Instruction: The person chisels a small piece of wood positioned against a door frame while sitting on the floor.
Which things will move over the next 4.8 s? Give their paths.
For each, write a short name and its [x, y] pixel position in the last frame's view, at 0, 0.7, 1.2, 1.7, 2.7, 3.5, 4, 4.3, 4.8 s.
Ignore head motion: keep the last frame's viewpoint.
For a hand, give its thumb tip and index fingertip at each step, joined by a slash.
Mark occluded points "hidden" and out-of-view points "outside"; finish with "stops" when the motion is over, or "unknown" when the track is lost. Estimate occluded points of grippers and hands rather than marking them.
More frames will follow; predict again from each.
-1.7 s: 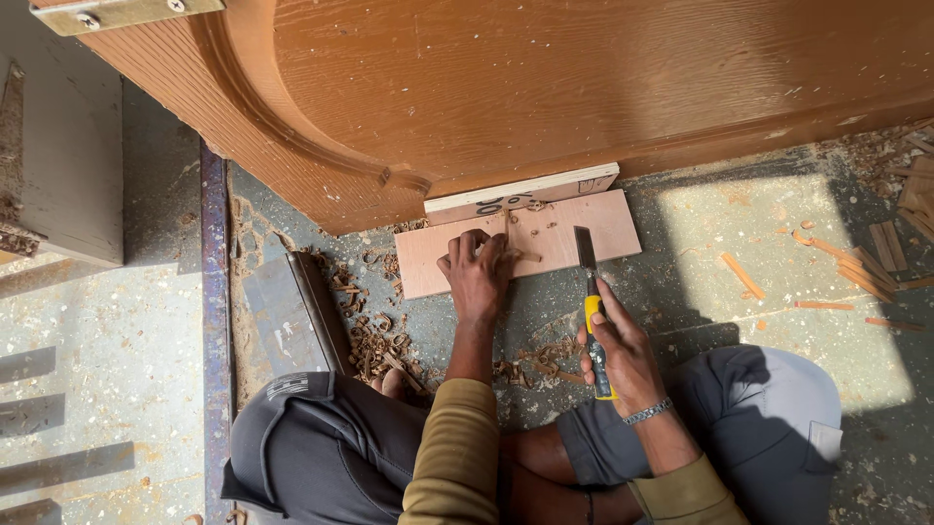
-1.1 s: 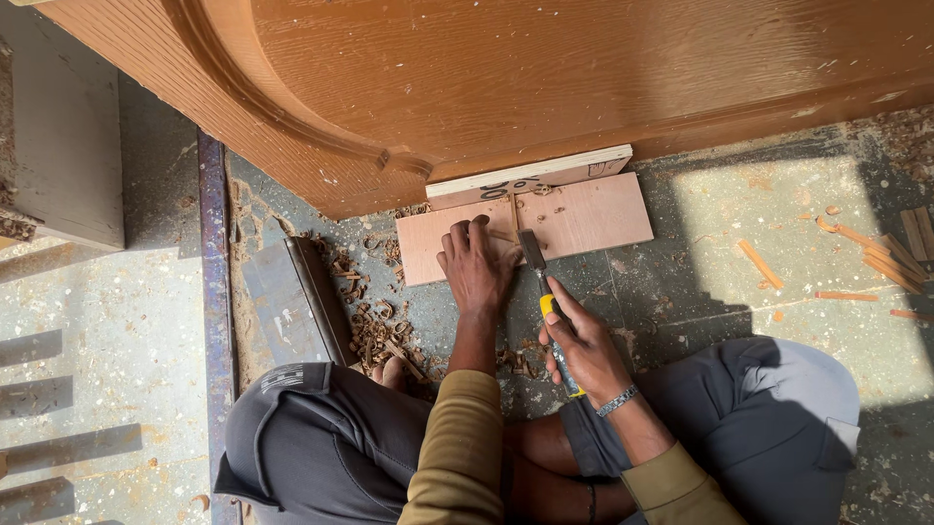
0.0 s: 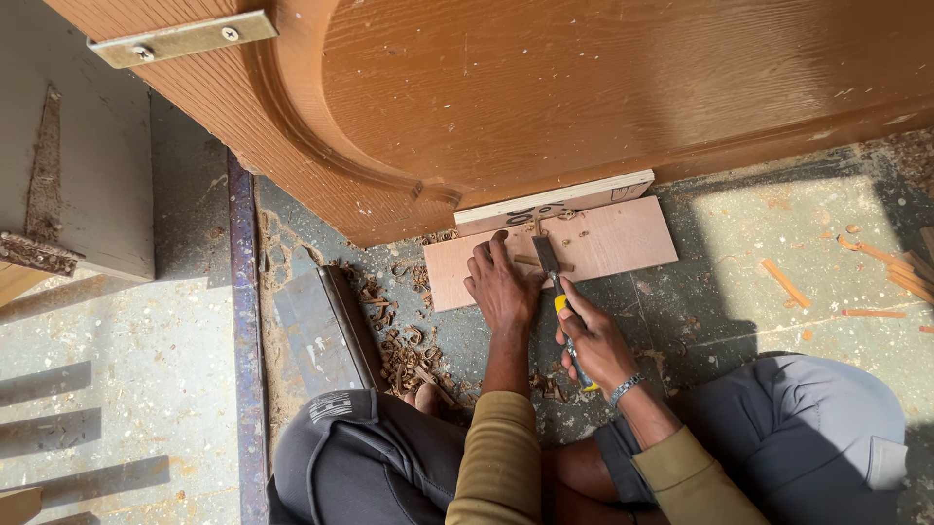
chisel with yellow and black handle: [562, 305] [596, 315] [564, 312] [563, 302] [593, 312] [582, 337] [575, 334] [555, 329] [564, 324]
thin wood strip: [539, 229] [532, 235] [541, 232] [538, 230] [522, 235] [713, 227] [730, 177] stops
thin wood strip: [873, 314] [873, 314] [873, 314] [873, 314] [873, 314] [873, 314] [873, 314] [879, 314] [835, 263]
left hand: [546, 277]/[501, 233] [540, 257]/[524, 259] [548, 282]/[499, 238] [549, 278]/[498, 236] [534, 253]/[511, 239] [661, 205]/[649, 197] [723, 308]/[733, 289] [807, 323]/[820, 305] [764, 282]/[795, 230]
right hand: [559, 305]/[562, 270] [598, 322]/[600, 286] [562, 324]/[565, 281] [562, 314]/[565, 277] [596, 321]/[603, 286] [581, 330]/[589, 304] [568, 347]/[591, 312] [550, 345]/[561, 302] [557, 346]/[563, 302]

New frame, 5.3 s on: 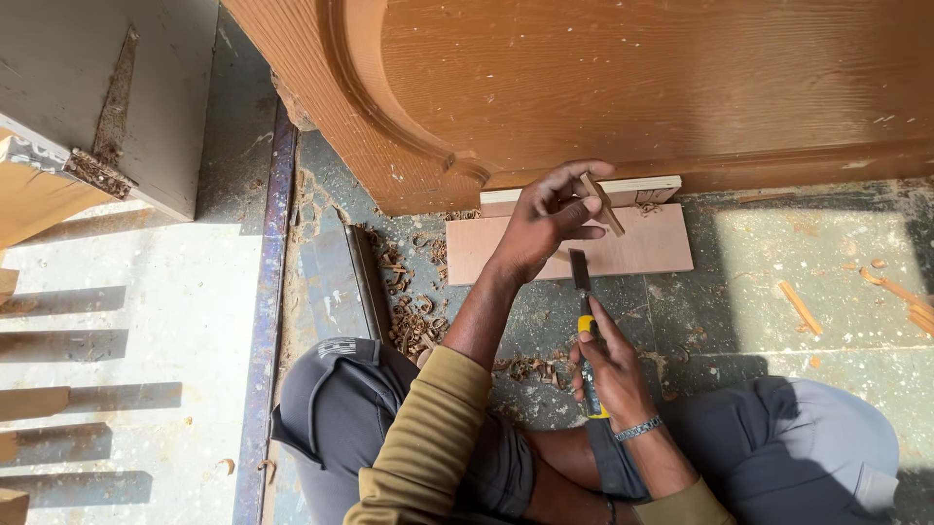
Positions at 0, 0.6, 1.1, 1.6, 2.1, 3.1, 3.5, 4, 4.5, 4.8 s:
chisel with yellow and black handle: [587, 327] [593, 327] [591, 327] [588, 328] [588, 330] [613, 326] [662, 304] [669, 260] [652, 263] [653, 262]
thin wood strip: [604, 206] [556, 193] [548, 195] [539, 221] [543, 234] [555, 236] stops
plywood piece with black markings: [581, 195] [581, 195] [581, 195] [581, 195] [581, 195] [581, 195] [581, 195] [579, 196] [559, 199] [560, 199]
left hand: [597, 203]/[604, 168] [547, 193]/[541, 166] [546, 199]/[548, 169] [524, 233]/[517, 224] [542, 257]/[534, 259] [571, 264]/[538, 254] [533, 229]/[491, 222] [507, 232]/[478, 210] [487, 232]/[460, 214] [510, 243]/[476, 222]
right hand: [581, 335]/[591, 296] [586, 335]/[600, 299] [586, 337]/[599, 299] [583, 338]/[594, 302] [583, 340]/[593, 305] [605, 335]/[620, 301] [652, 311]/[673, 284] [657, 267]/[670, 239] [644, 272]/[661, 242] [645, 270]/[656, 242]

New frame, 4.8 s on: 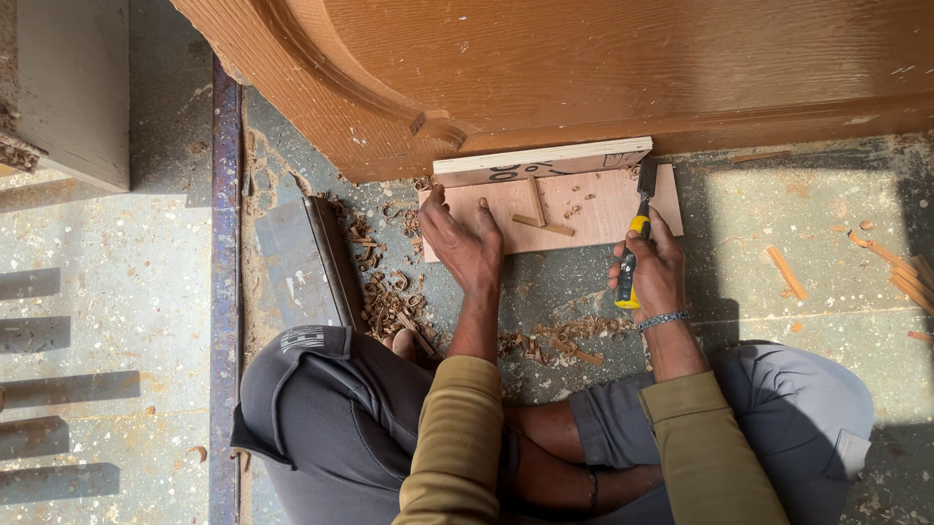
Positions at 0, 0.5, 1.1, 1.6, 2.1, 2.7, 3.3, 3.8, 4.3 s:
chisel with yellow and black handle: [639, 226] [584, 251] [581, 249] [579, 243] [582, 244] [605, 242] [628, 267] [621, 277] [618, 276]
thin wood strip: [537, 201] [536, 201] [528, 200] [523, 199] [520, 199] [523, 194] [528, 197] [522, 191] [533, 228]
left hand: [488, 208]/[451, 186] [548, 230]/[527, 209] [532, 227]/[521, 213] [521, 225]/[511, 205] [514, 219]/[505, 210] [521, 217]/[515, 207] [541, 222]/[526, 208] [517, 207]/[513, 201] [520, 202]/[509, 186]
right hand: [631, 236]/[643, 204] [568, 257]/[587, 237] [564, 257]/[585, 232] [562, 253]/[582, 226] [566, 252]/[578, 229] [592, 255]/[605, 237] [615, 282]/[627, 256] [608, 293]/[619, 259] [606, 291]/[616, 262]

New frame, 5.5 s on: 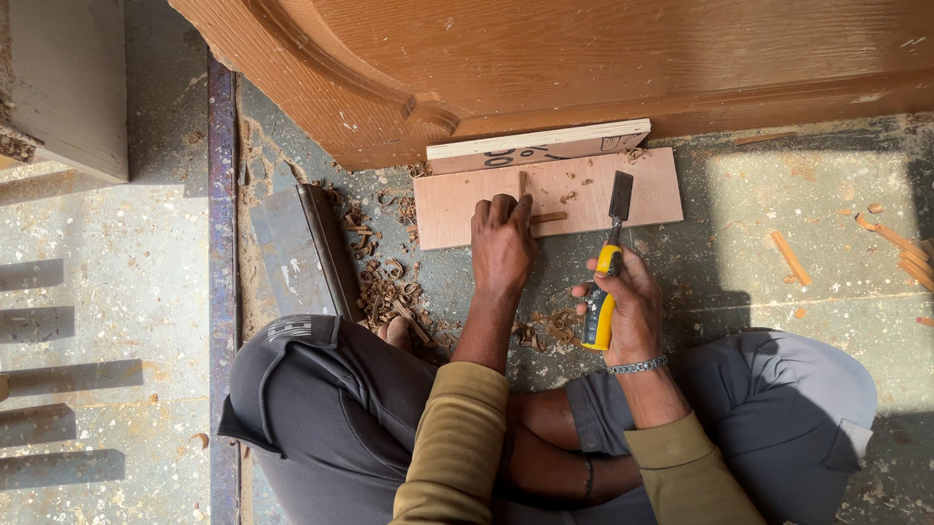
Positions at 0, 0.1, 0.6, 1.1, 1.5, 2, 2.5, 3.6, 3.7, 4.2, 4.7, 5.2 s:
chisel with yellow and black handle: [610, 260] [611, 259] [610, 261] [607, 262] [586, 271] [589, 270] [590, 271] [567, 295] [567, 296] [560, 291] [558, 290] [545, 264]
short flat brown wood strip: [544, 217] [544, 217] [544, 217] [541, 211] [541, 208] [531, 203] stops
left hand: [518, 221]/[526, 198] [514, 223]/[525, 196] [522, 232]/[537, 206] [523, 218]/[506, 191] [515, 210]/[502, 191] [534, 217]/[508, 192] [499, 220]/[498, 189] [537, 225]/[491, 173] [536, 225]/[491, 173] [534, 226]/[490, 174] stops
right hand: [600, 274]/[605, 246] [600, 274]/[604, 246] [601, 275]/[604, 247] [599, 278]/[600, 248] [579, 287]/[584, 256] [581, 285]/[585, 256] [580, 285]/[583, 255] [566, 322]/[578, 274] [565, 322]/[577, 273] [554, 314]/[567, 267] [552, 303]/[561, 258] [543, 286]/[554, 243]

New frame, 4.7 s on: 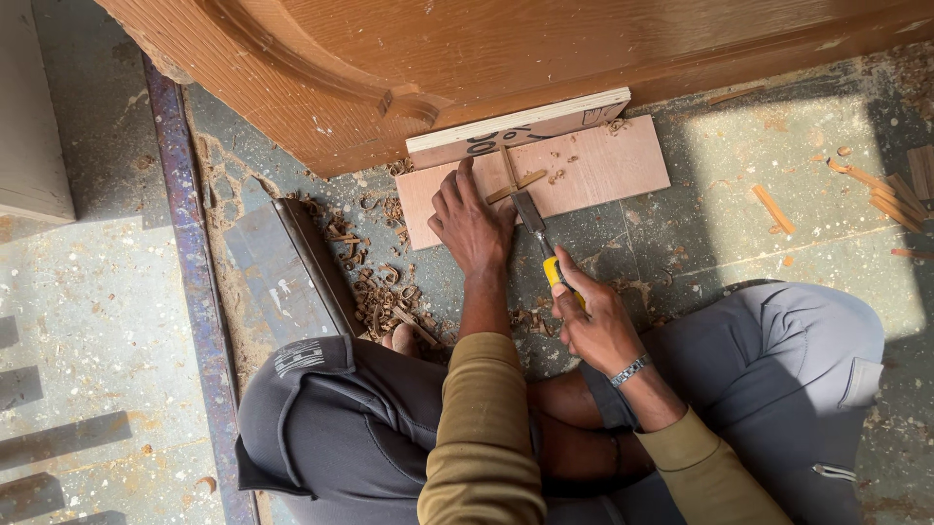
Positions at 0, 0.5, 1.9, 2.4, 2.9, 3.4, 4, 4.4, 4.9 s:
chisel with yellow and black handle: [555, 271] [538, 247] [570, 253] [542, 237] [536, 230] [578, 217] [576, 262] [554, 272] [544, 262]
left hand: [516, 210]/[466, 160] [514, 212]/[465, 162] [521, 206]/[466, 158] [521, 209]/[467, 161] [518, 208]/[468, 160] [507, 187]/[494, 172] [525, 202]/[470, 174] [514, 208]/[461, 166] [513, 209]/[458, 164]
right hand: [551, 285]/[553, 239] [539, 269]/[543, 224] [574, 273]/[575, 228] [544, 259]/[546, 215] [537, 248]/[537, 207] [582, 235]/[586, 196] [575, 288]/[581, 245] [554, 301]/[561, 253] [542, 283]/[549, 239]

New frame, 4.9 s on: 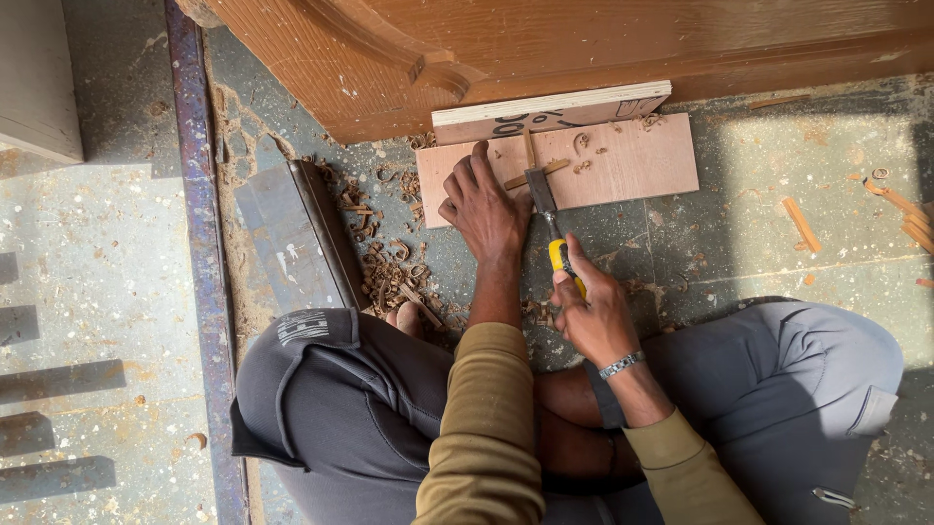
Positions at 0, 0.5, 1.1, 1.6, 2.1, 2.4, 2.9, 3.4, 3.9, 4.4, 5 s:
chisel with yellow and black handle: [559, 255] [551, 237] [552, 241] [612, 228] [599, 253] [582, 267] [561, 267] [546, 224] [598, 255] [572, 268] [549, 244]
left hand: [533, 198]/[481, 145] [533, 201]/[478, 147] [534, 198]/[479, 145] [524, 171]/[509, 161] [547, 190]/[499, 169] [541, 192]/[490, 155] [540, 193]/[477, 142] [540, 189]/[473, 135] [554, 193]/[476, 135] [539, 199]/[476, 136] [533, 196]/[471, 134]
right hand: [555, 277]/[567, 233] [547, 258]/[560, 218] [544, 247]/[554, 203] [619, 247]/[617, 213] [594, 276]/[609, 229] [579, 293]/[590, 244] [556, 288]/[567, 241] [549, 254]/[557, 208] [591, 284]/[603, 240] [571, 278]/[572, 235] [547, 254]/[552, 212]

